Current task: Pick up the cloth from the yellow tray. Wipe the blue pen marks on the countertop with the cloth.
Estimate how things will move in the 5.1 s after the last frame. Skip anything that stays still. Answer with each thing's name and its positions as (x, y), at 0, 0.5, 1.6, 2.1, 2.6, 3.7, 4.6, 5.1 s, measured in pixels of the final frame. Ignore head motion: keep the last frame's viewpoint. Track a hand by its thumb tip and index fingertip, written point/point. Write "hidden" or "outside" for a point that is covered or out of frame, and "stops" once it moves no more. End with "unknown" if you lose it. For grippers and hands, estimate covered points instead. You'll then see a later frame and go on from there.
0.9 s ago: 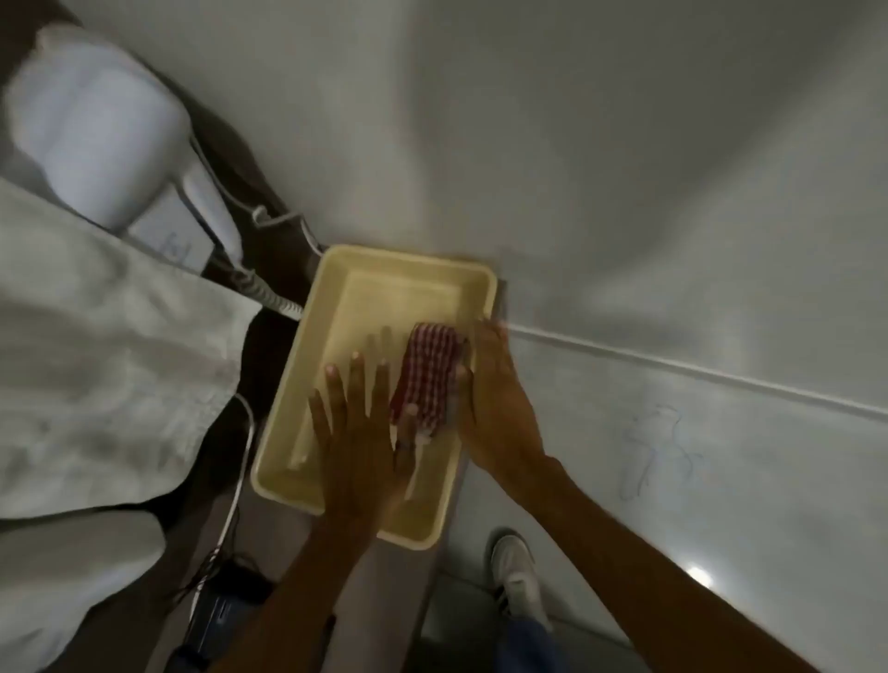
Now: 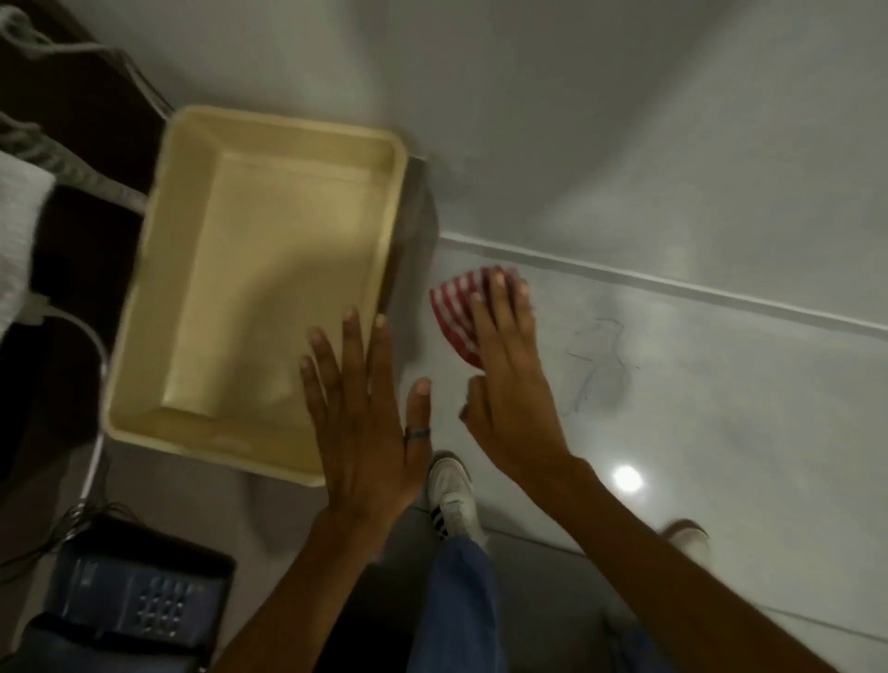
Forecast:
red and white checked cloth: (472, 312) (649, 427) (637, 396) (626, 391) (633, 375) (607, 330) (586, 381) (603, 386)
left hand: (420, 376)/(368, 319) (563, 427)/(549, 385) (537, 380)/(527, 350) stops
right hand: (486, 378)/(492, 291) (645, 461)/(658, 416) (617, 406)/(633, 379) (614, 405)/(623, 376) (619, 386)/(630, 357) (595, 341)/(603, 311) (569, 397)/(579, 367) (595, 402)/(589, 374)

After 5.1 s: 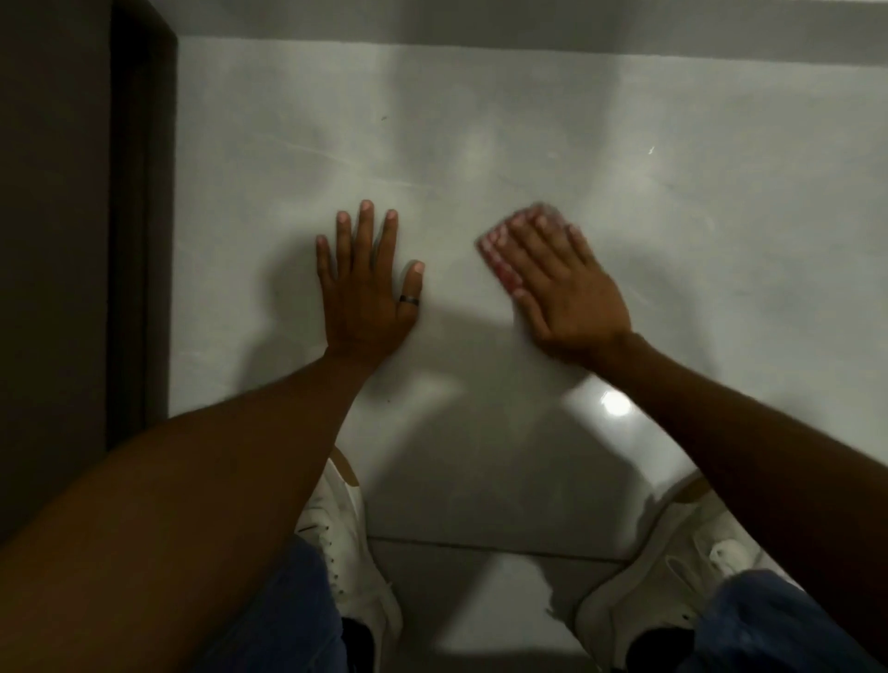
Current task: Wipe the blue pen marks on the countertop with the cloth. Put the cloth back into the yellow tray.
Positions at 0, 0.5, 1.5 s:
red and white checked cloth: (523, 246) (497, 134) hidden
right hand: (517, 283)/(497, 232) (486, 184)/(476, 114) unknown

